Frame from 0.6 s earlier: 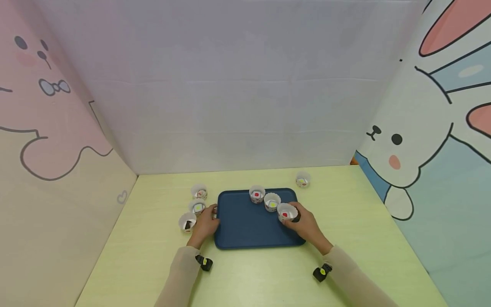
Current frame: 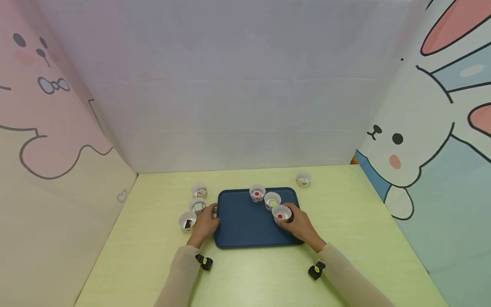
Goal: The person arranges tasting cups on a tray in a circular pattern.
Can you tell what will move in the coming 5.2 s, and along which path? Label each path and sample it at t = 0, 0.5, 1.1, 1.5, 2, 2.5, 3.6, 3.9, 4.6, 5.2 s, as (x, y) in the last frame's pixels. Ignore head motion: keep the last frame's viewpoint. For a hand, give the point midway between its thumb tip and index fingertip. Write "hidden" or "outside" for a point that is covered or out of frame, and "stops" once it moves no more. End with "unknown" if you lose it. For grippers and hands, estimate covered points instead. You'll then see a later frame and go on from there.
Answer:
right hand: (279, 215) (278, 216) (276, 217) (280, 214) (285, 206) (293, 192) (315, 168) (315, 162) (312, 165) (305, 173)

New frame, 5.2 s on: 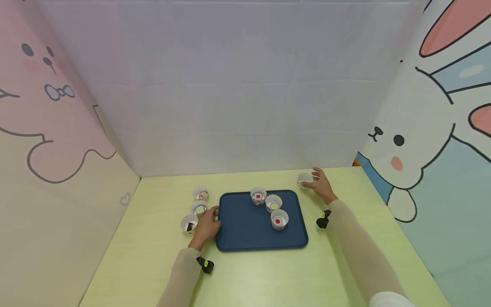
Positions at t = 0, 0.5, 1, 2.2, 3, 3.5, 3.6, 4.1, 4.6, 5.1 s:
white cup with yellow piece: (305, 181) (305, 181) (305, 181) (308, 182) (309, 181) (306, 184) (304, 185) (298, 194) (293, 204) (289, 211)
right hand: (306, 175) (304, 177) (303, 180) (307, 181) (306, 180) (303, 184) (302, 185) (296, 193) (290, 204) (287, 212)

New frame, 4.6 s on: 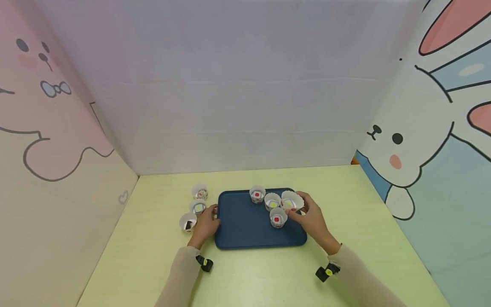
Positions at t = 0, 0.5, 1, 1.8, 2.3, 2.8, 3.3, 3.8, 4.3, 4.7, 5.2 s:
white cup with yellow piece: (292, 202) (289, 210) (285, 218) (279, 228) (277, 234) (273, 236) (268, 233) (264, 233) stops
right hand: (289, 202) (286, 211) (282, 219) (276, 229) (274, 235) (270, 237) (265, 235) stops

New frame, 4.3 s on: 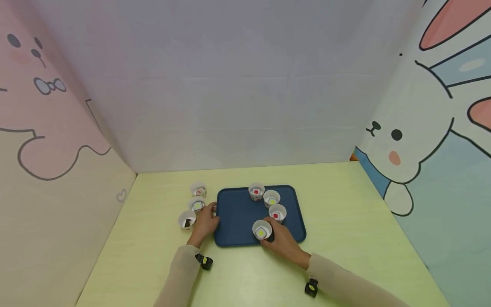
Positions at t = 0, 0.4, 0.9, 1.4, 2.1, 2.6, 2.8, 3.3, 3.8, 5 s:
right hand: (260, 231) (262, 232) (262, 231) (264, 232) (270, 227) (289, 215) (295, 212) (300, 208) (301, 210) (301, 213)

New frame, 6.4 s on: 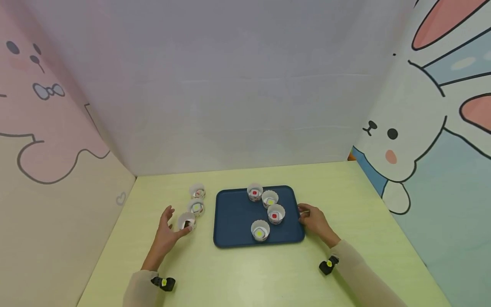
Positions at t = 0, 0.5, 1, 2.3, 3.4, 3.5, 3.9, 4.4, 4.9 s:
white cup with black piece: (186, 222) (186, 223) (187, 223) (184, 226) (192, 220) (195, 221) (215, 223) (228, 227) (238, 231)
left hand: (178, 216) (183, 221) (187, 222) (184, 225) (195, 219) (198, 220) (217, 222) (229, 227) (238, 231)

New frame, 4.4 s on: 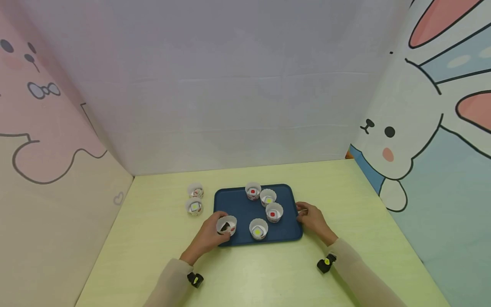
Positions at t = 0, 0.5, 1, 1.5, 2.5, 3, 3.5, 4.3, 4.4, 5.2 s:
white cup with black piece: (226, 226) (236, 230) (241, 229) (242, 228) (247, 237) (248, 236) (247, 232) (245, 223) stops
left hand: (228, 226) (237, 230) (242, 229) (243, 227) (248, 237) (250, 236) (248, 231) (246, 223) (246, 222) (243, 221)

